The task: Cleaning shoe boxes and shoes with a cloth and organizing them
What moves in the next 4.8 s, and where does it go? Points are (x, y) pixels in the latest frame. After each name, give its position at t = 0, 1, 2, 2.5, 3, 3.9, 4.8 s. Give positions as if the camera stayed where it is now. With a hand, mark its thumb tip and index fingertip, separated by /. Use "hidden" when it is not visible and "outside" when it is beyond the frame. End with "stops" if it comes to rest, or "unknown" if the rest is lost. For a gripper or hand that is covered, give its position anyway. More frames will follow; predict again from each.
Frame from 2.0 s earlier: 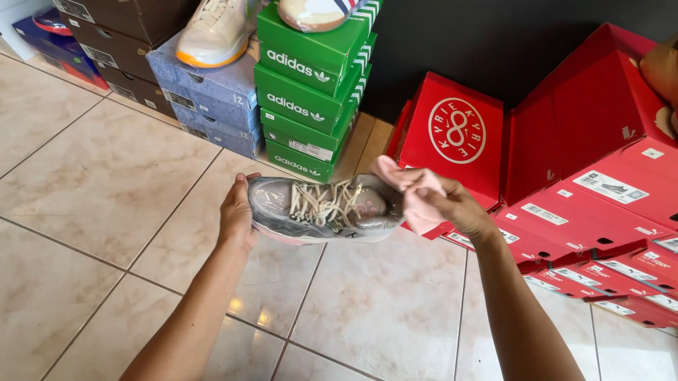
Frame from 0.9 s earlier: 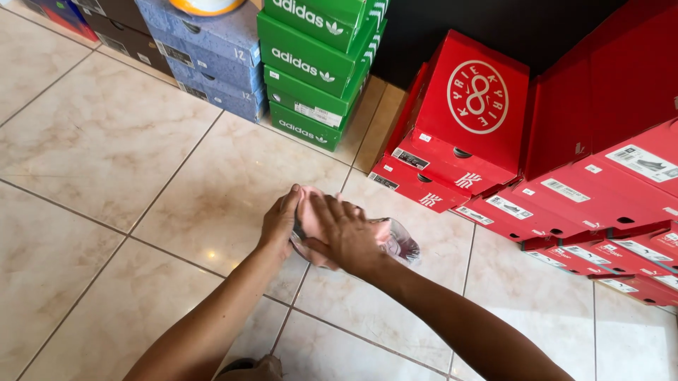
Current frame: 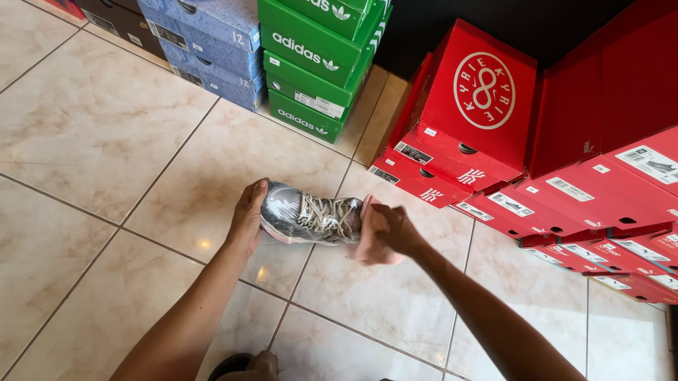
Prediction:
gray sneaker in plastic wrap: (323, 218) (341, 216) (336, 221) (349, 218) (333, 218) (342, 222) (302, 226)
pink cloth: (373, 233) (319, 211) (389, 240) (318, 205) (360, 225) (312, 215) (386, 248)
left hand: (264, 181)/(265, 181) (300, 181)/(309, 174) (288, 189)/(288, 175) (306, 182)/(309, 170) (285, 185)/(292, 174) (286, 187)/(292, 183) (243, 200)/(238, 201)
right hand: (372, 233)/(372, 201) (312, 236)/(334, 190) (401, 215)/(385, 236) (324, 217)/(325, 185) (356, 240)/(368, 207) (321, 250)/(313, 207) (389, 246)/(388, 240)

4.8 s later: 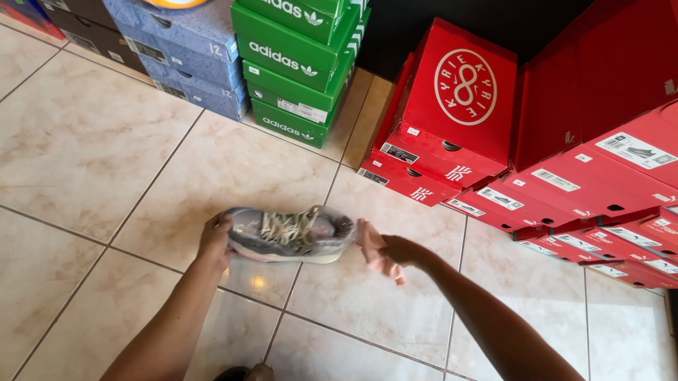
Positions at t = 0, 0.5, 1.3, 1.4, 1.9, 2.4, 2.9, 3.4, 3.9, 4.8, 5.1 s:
gray sneaker in plastic wrap: (288, 234) (250, 216) stops
pink cloth: (377, 252) (467, 131) (490, 130) (489, 129) (484, 132) (407, 150) (465, 115) (486, 115) (439, 121) (409, 117) (409, 115)
red Kyrie shoe box: (465, 88) (465, 88) (465, 88) (465, 88) (465, 86) (423, 119) (410, 126) (416, 128) (357, 163) (358, 175) (360, 174)
left hand: (229, 211)/(224, 212) (259, 207)/(245, 186) (437, 164)/(455, 136) (430, 170)/(449, 147) (427, 164)/(441, 141) (351, 178)/(361, 157) (373, 164)/(348, 152) (377, 153)/(333, 155) (306, 208)/(278, 198) (288, 213)/(271, 192) (297, 239)/(282, 202)
right hand: (379, 249)/(378, 243) (457, 161)/(471, 136) (489, 150)/(489, 143) (488, 148)/(489, 141) (483, 155)/(484, 147) (406, 172)/(416, 148) (436, 137)/(450, 118) (467, 128)/(477, 116) (414, 145)/(425, 120) (391, 139)/(401, 115) (392, 136)/(403, 114)

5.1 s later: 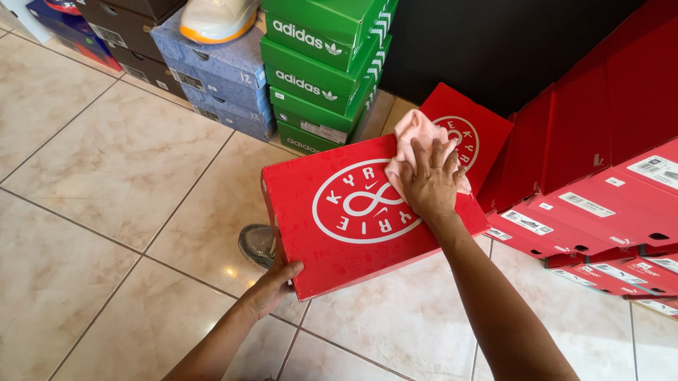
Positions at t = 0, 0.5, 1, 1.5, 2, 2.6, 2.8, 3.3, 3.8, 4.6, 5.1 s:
pink cloth: (421, 143) (353, 149) (385, 148) (378, 173) (439, 232) (302, 237) (352, 172) (418, 146) (364, 163) (299, 236) (439, 194)
left hand: (301, 267)/(292, 228) (297, 279)/(296, 238) (298, 281)/(290, 232) (293, 266)/(287, 229) (284, 260)/(284, 227) (282, 268)/(287, 240) (286, 264)/(284, 228) (286, 263)/(280, 225) (287, 263)/(282, 224) (267, 253)/(280, 233) (293, 262)/(285, 230)
right hand: (403, 164)/(414, 142) (337, 181)/(343, 148) (372, 179)/(366, 155) (362, 206)/(362, 174) (440, 275)/(437, 237) (311, 278)/(291, 242) (342, 199)/(337, 168) (387, 153)/(412, 132) (352, 185)/(349, 155) (308, 289)/(285, 239) (417, 210)/(434, 181)

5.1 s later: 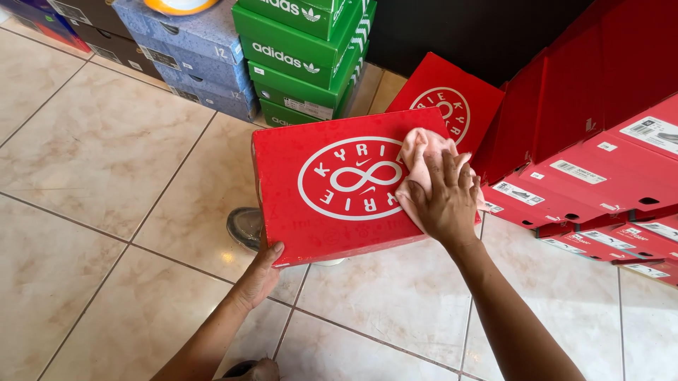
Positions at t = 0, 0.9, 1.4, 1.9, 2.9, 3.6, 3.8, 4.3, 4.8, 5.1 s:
gray sneaker in plastic wrap: (245, 226) (245, 226) (245, 226) (245, 226) (245, 226) (251, 221) (97, 219) (69, 254) (48, 268) (25, 279)
pink cloth: (429, 169) (284, 199) (477, 154) (440, 236) (434, 214) (425, 220) (423, 221) (380, 249) (339, 277) (322, 293)
red Kyrie shoe box: (363, 178) (364, 180) (366, 177) (92, 186) (88, 257) stops
red Kyrie shoe box: (440, 116) (440, 116) (440, 116) (440, 116) (435, 126) (433, 124) (434, 129) (406, 162) (365, 189) (352, 198)
left hand: (283, 243)/(273, 212) (283, 243)/(279, 223) (281, 228)/(283, 224) (62, 333)/(108, 277) (283, 281)/(290, 246) (270, 240)/(240, 195) (149, 210)/(91, 173) (116, 241)/(46, 215) (89, 295)/outside (66, 323)/outside
right hand: (407, 186)/(424, 156) (289, 229)/(276, 191) (475, 161)/(479, 143) (447, 208)/(445, 217) (418, 197)/(418, 188) (413, 196)/(419, 189) (410, 200)/(420, 194) (366, 222)/(384, 226) (318, 250)/(342, 251) (299, 264)/(322, 258)

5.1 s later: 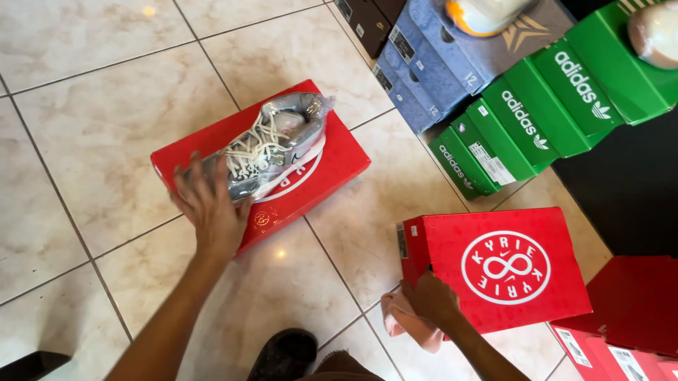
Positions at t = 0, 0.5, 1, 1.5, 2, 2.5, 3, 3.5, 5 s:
gray sneaker in plastic wrap: (256, 151) (254, 145) (254, 145) (336, 132) (339, 131) (344, 132) (342, 125) stops
pink cloth: (408, 320) (396, 334) (414, 249) (465, 149) (346, 122) (312, 124) (413, 175) (420, 237) (576, 297)
red Kyrie shoe box: (262, 165) (261, 158) (299, 151) (338, 145) (338, 145) (338, 145) (338, 151) (326, 138) (326, 138)
red Kyrie shoe box: (505, 269) (489, 266) (489, 266) (489, 266) (489, 266) (489, 266) (489, 266) (482, 254) (504, 260)
left hand: (253, 202)/(226, 158) (228, 231)/(187, 223) (250, 200)/(219, 180) (303, 163)/(267, 120) (308, 155)/(306, 117) (299, 151)/(280, 115) (281, 179)/(260, 151) (402, 288)/(380, 249) (446, 205)/(451, 192)
right hand: (406, 282)/(424, 291) (376, 291)/(393, 275) (405, 213)/(410, 199) (504, 132)/(485, 128) (352, 143)/(340, 117) (319, 154)/(296, 125) (411, 175)/(422, 153) (411, 257)/(417, 227) (552, 294)/(583, 289)

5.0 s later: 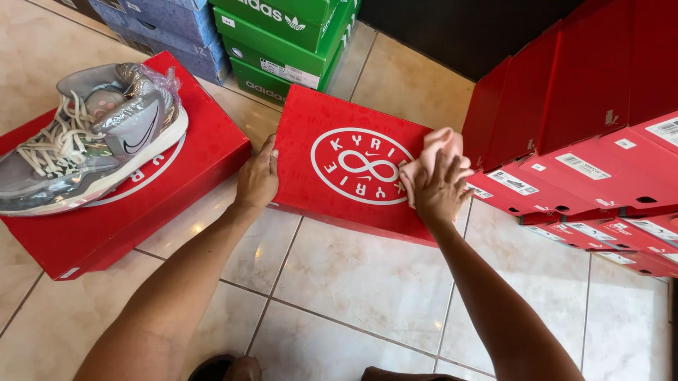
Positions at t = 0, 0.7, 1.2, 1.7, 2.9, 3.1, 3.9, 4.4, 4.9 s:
pink cloth: (434, 161) (433, 180) (348, 145) (444, 193) (329, 186) (313, 181) (445, 195) (379, 148) (430, 166)
red Kyrie shoe box: (367, 166) (370, 187) (379, 190) (374, 182) stops
left hand: (275, 154)/(274, 137) (306, 173)/(297, 145) (310, 171)/(297, 139) (291, 158)/(294, 140) (327, 166)/(303, 138) (309, 146)/(288, 132) (329, 179)/(303, 146) stops
right hand: (416, 172)/(437, 149) (408, 179)/(435, 163) (335, 164)/(337, 136) (424, 197)/(443, 181) (362, 229)/(361, 201) (319, 201)/(327, 164) (451, 203)/(467, 190) (351, 146)/(381, 127) (406, 160)/(426, 140)

